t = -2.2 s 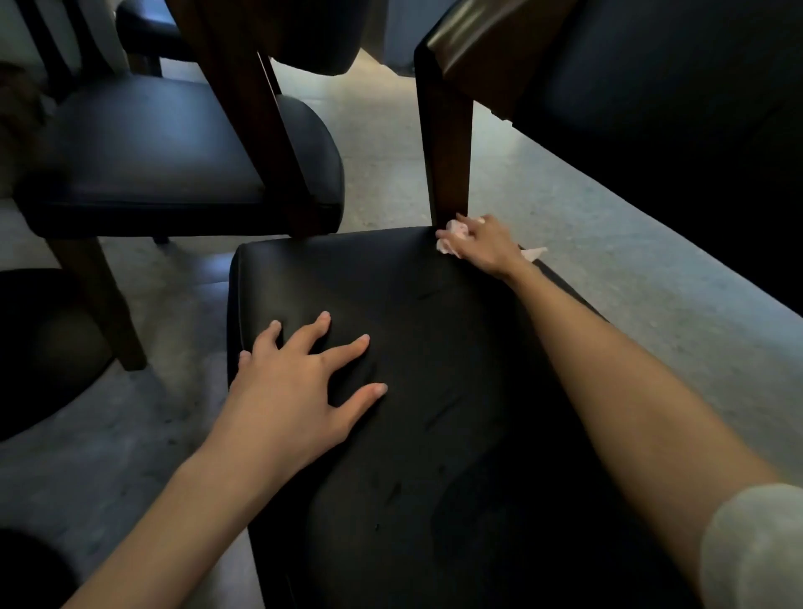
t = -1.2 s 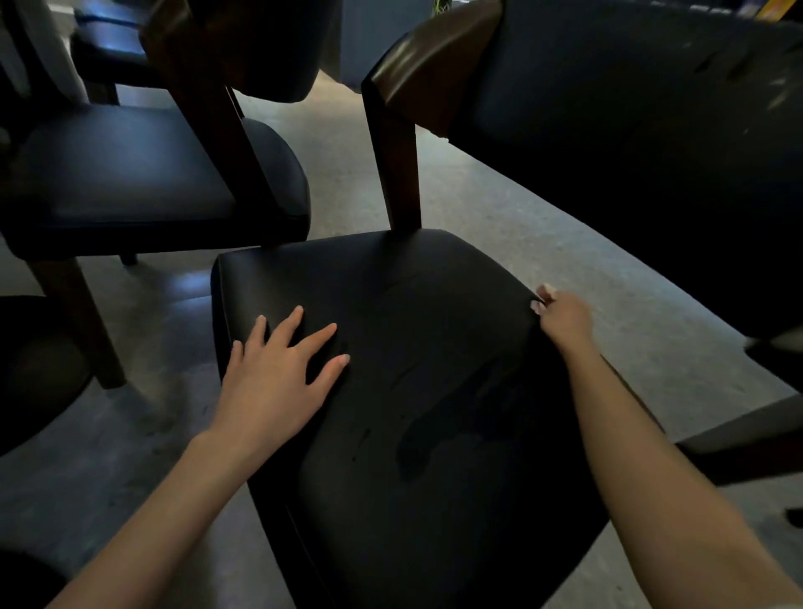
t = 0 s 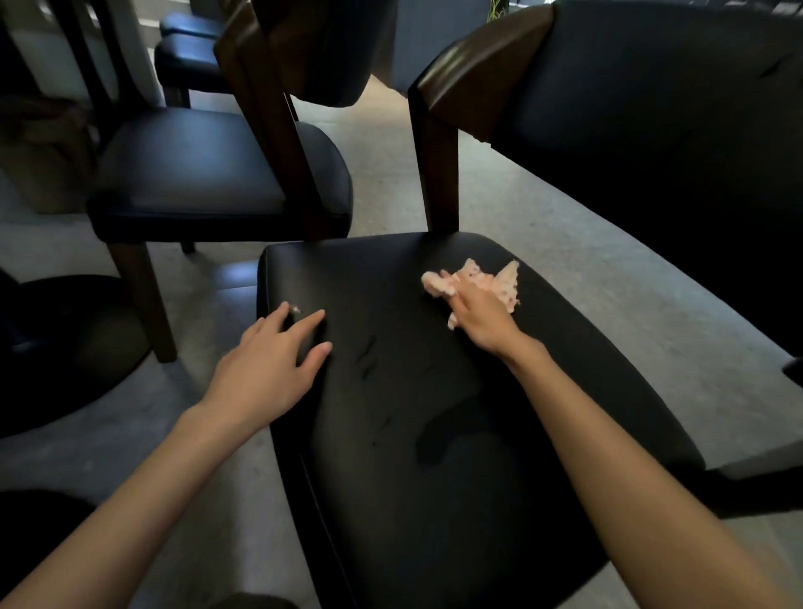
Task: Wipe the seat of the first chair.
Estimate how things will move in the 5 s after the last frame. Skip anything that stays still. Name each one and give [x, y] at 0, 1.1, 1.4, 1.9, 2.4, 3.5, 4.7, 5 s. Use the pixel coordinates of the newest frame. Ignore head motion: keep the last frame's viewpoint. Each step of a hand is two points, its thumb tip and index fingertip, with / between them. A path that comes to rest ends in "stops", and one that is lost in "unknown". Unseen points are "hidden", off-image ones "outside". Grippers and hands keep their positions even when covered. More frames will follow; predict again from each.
pink speckled cleaning cloth: [477, 285] [406, 299] [387, 354] [393, 305] [371, 257] [292, 316] [294, 326] [402, 228]
left hand: [329, 341]/[321, 302] [316, 368]/[311, 320] [298, 366]/[299, 323] [298, 371]/[288, 321] [299, 392]/[282, 332] [238, 369]/[235, 324] [268, 379]/[261, 339] [290, 368]/[282, 319]
right hand: [450, 292]/[445, 272] [386, 327]/[370, 331] [360, 317]/[348, 339] [397, 281]/[381, 253] [332, 260]/[323, 261] [274, 333]/[280, 364] [297, 315]/[310, 355] [391, 231]/[380, 214]

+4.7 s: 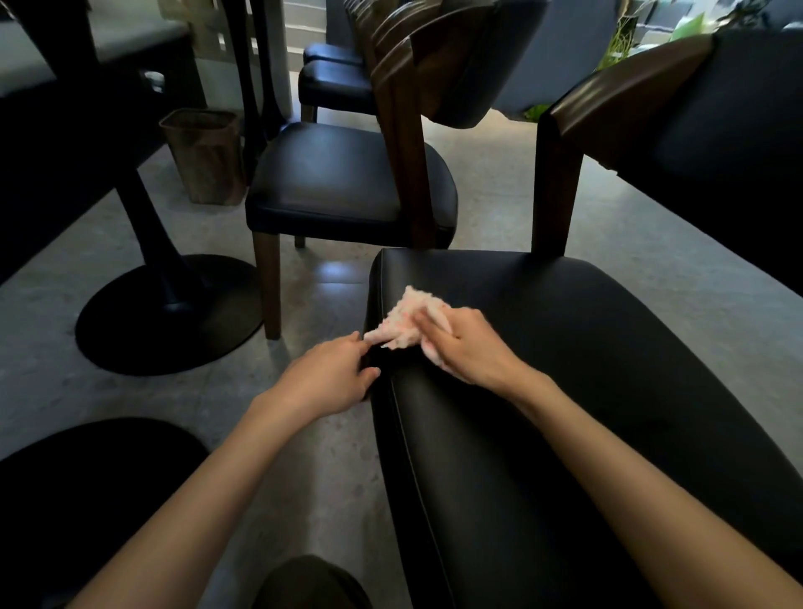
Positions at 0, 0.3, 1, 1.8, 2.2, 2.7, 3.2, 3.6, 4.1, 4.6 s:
pink speckled cleaning cloth: [414, 321] [517, 247] [461, 349] [462, 308] [438, 349] [445, 302] [457, 474] [667, 367] [603, 421] [654, 385]
left hand: [380, 365]/[376, 329] [403, 359]/[398, 314] [383, 355]/[378, 313] [374, 366]/[376, 332] [370, 364]/[372, 330] [370, 366]/[379, 344] [405, 359]/[406, 330] [446, 365]/[453, 330] [474, 375]/[483, 342] [475, 381]/[489, 346]
right hand: [417, 313]/[425, 349] [507, 247]/[497, 231] [435, 375]/[408, 383] [428, 320]/[429, 343] [455, 321]/[437, 345] [412, 314]/[398, 293] [446, 506]/[448, 538] [652, 372]/[644, 328] [568, 436]/[556, 387] [675, 414]/[663, 350]

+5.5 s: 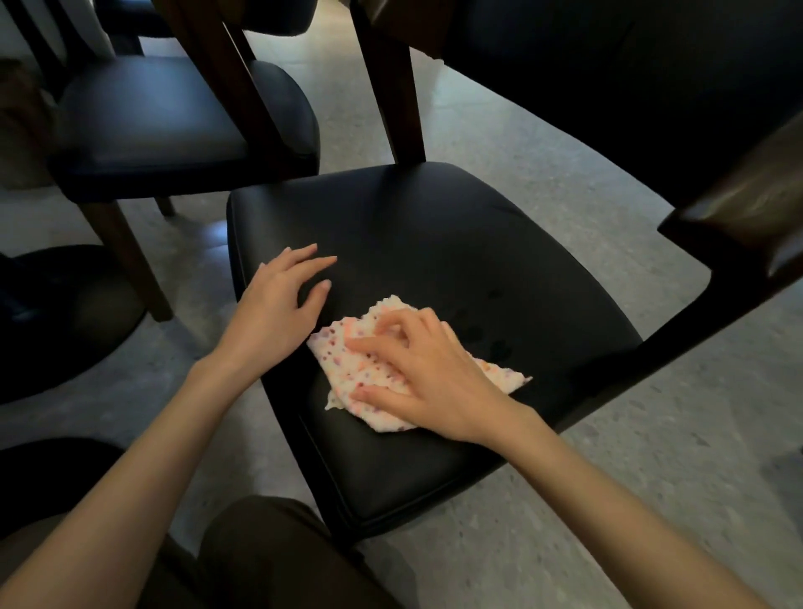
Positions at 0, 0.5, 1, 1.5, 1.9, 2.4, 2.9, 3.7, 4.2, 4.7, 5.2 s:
pink speckled cleaning cloth: [383, 362] [487, 315] [469, 330] [497, 312] [506, 299] [462, 298] [513, 306] [447, 394] [545, 328] [524, 299] [400, 342]
left hand: [325, 282]/[333, 252] [339, 282]/[349, 256] [333, 282]/[342, 258] [317, 279]/[326, 256] [306, 280]/[316, 257] [319, 281]/[330, 261] [378, 290]/[390, 264] [396, 305]/[409, 282] [373, 299]/[383, 280] [353, 285]/[361, 266] [303, 273]/[311, 251]
right hand: [360, 388]/[351, 344] [499, 296]/[497, 270] [416, 305]/[412, 299] [508, 272]/[508, 270] [480, 280]/[490, 278] [451, 300]/[437, 288] [509, 301]/[502, 286] [425, 390]/[411, 368] [539, 335]/[533, 326] [519, 308]/[519, 284] [404, 350]/[390, 341]

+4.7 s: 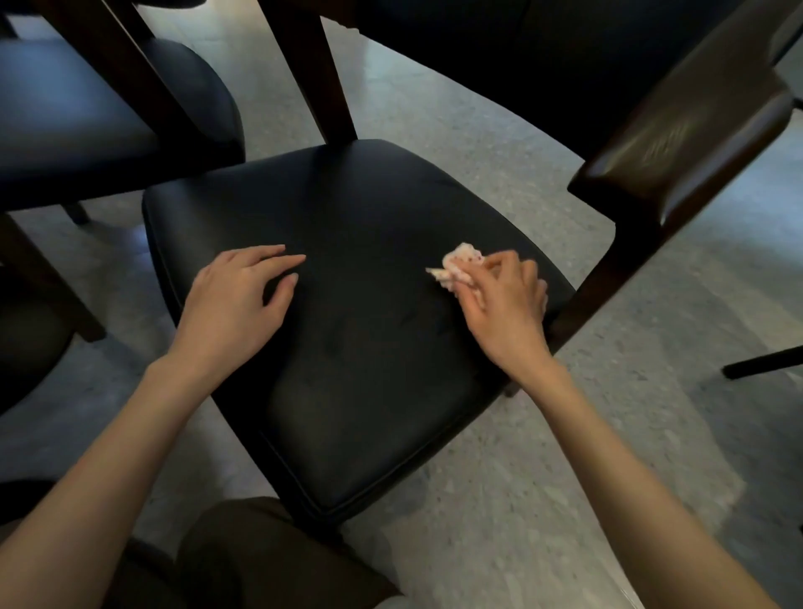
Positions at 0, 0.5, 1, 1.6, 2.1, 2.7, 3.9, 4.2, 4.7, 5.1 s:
pink speckled cleaning cloth: [465, 270] [344, 329] [342, 265] [268, 227] [224, 207] [246, 286] [281, 305] [387, 245] [407, 262] [392, 322]
left hand: [291, 278]/[298, 257] [234, 271]/[241, 247] [183, 288]/[176, 255] [164, 328]/[162, 289] [152, 326]/[155, 288] [144, 314]/[131, 276] [180, 317]/[178, 277] [174, 316]/[171, 273] [222, 324]/[222, 289] [253, 326]/[259, 297]
right hand: [462, 279]/[460, 256] [348, 336]/[335, 329] [290, 268]/[287, 268] [211, 225]/[218, 223] [195, 199]/[201, 208] [211, 316]/[217, 319] [214, 323]/[198, 330] [342, 225]/[348, 234] [388, 249]/[392, 258] [379, 331]/[366, 325]

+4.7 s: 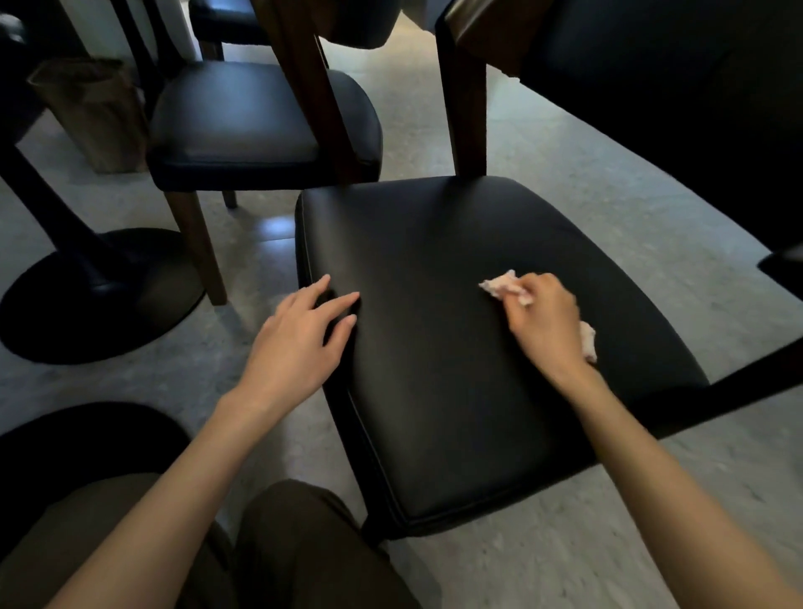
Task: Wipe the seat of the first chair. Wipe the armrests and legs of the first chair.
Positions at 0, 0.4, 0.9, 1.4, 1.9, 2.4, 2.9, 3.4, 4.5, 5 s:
pink speckled cleaning cloth: [524, 301] [503, 356] [552, 351] [591, 389] [539, 356] [468, 360] [465, 378] hidden outside outside
left hand: [350, 319]/[355, 288] [374, 327]/[383, 302] [407, 335]/[411, 313] [421, 341]/[428, 318] [374, 316]/[382, 295] [384, 276]/[391, 262] [388, 291]/[388, 271] outside outside outside
right hand: [508, 285]/[508, 294] [487, 361]/[476, 353] [540, 354]/[536, 348] [574, 383]/[568, 373] [478, 319]/[475, 304] [405, 355]/[404, 353] [400, 372]/[400, 368] unknown

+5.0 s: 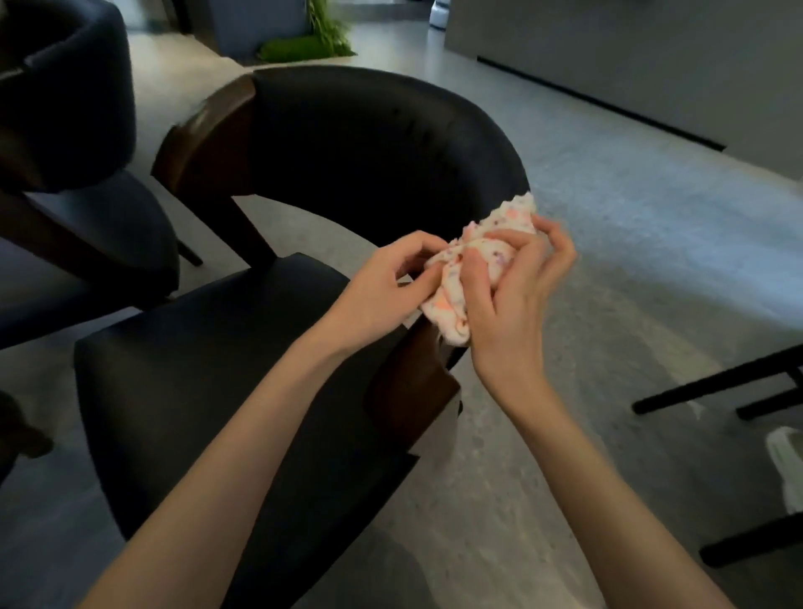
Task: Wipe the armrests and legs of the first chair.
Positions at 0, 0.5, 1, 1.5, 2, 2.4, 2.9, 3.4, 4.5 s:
pink speckled cleaning cloth: [474, 267] [443, 310] [449, 337] [387, 422] [387, 441] [391, 517] [440, 506] [440, 483] [431, 446]
left hand: [447, 268]/[462, 258] [415, 303]/[427, 298] [416, 305]/[431, 302] [346, 411]/[358, 395] [356, 423]/[362, 415] [374, 495]/[372, 502] [382, 494]/[394, 482] [415, 493]/[411, 490] [425, 462]/[421, 438]
right hand: [471, 250]/[491, 241] [443, 276]/[453, 269] [432, 308]/[445, 304] [378, 430]/[389, 405] [383, 448]/[381, 421] [407, 520]/[419, 471] [480, 477]/[472, 495] [493, 469]/[475, 470] [445, 434]/[446, 410]

